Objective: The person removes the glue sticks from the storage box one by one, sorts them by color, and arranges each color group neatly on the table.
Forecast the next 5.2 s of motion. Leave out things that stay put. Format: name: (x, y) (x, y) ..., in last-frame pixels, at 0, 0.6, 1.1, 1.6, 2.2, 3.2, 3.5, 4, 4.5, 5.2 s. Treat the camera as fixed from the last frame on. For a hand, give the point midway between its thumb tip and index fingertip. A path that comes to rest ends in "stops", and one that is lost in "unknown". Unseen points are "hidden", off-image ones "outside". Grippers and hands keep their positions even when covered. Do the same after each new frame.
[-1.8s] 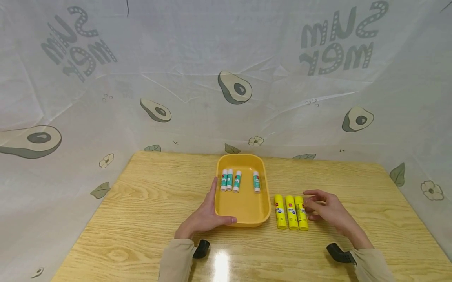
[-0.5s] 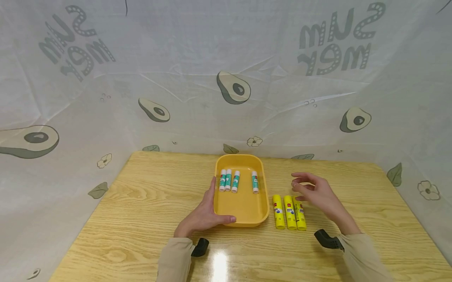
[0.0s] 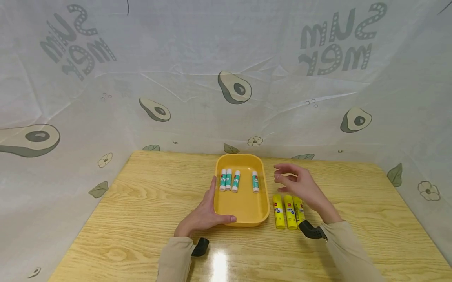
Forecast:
right hand: (279, 172) (264, 169) (253, 171) (244, 175) (242, 173) (238, 175) (235, 178) (236, 180) (237, 180) (242, 171)

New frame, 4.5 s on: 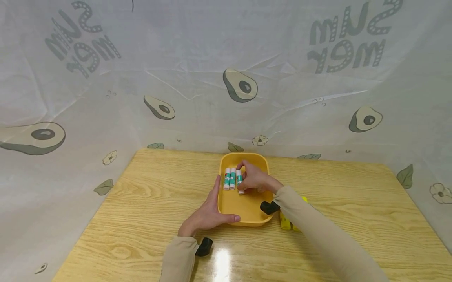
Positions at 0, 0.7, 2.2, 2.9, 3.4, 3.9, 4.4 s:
green and white glue stick: (240, 181) (245, 173) (277, 167) (282, 175) (281, 179) stops
right hand: (242, 180) (246, 171) (280, 163) (284, 172) (283, 175) stops

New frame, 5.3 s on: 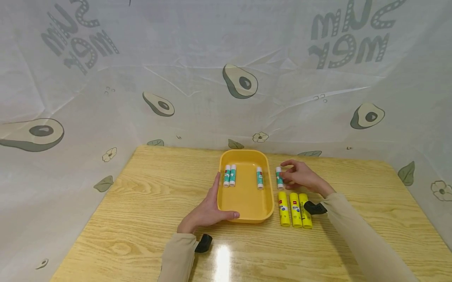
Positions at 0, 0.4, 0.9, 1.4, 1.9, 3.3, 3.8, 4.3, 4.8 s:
green and white glue stick: (260, 177) (260, 177) (260, 177) (260, 177) (260, 177) hidden hidden (251, 185) (248, 182)
right hand: (284, 170) (286, 167) (285, 159) (274, 159) (257, 167) (248, 169) (248, 170) (249, 170) (245, 173)

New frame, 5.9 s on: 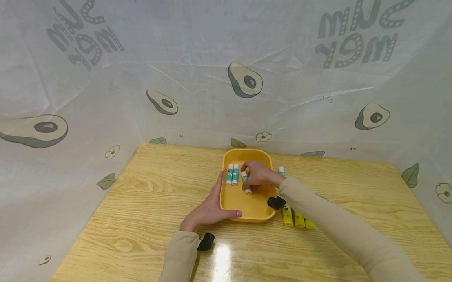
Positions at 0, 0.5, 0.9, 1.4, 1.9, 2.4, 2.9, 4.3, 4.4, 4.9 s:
green and white glue stick: (246, 183) (244, 179) (244, 173) (257, 163) (272, 160) (285, 161) (293, 170) (293, 178) stops
right hand: (246, 180) (244, 176) (244, 170) (256, 159) (269, 156) (284, 158) (292, 165) (291, 173) stops

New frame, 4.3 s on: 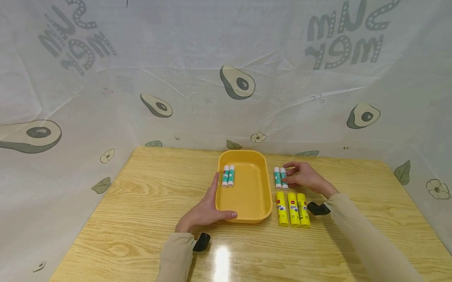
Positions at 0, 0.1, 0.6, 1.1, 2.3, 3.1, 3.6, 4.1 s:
right hand: (286, 173) (286, 173) (289, 172) (293, 166) (274, 153) (250, 153) (242, 158) (237, 166)

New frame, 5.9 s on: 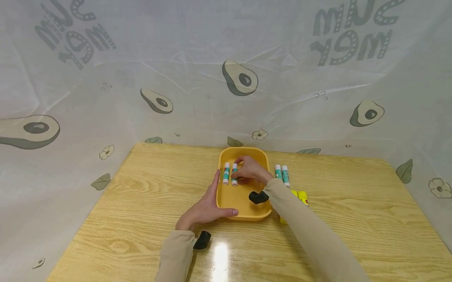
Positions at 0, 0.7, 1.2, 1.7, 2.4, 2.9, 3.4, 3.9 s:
green and white glue stick: (234, 174) (236, 174) (238, 172) (241, 168) (255, 161) (266, 162) (277, 162) (286, 166)
right hand: (237, 171) (239, 169) (239, 166) (242, 161) (257, 155) (269, 155) (280, 155) (288, 159)

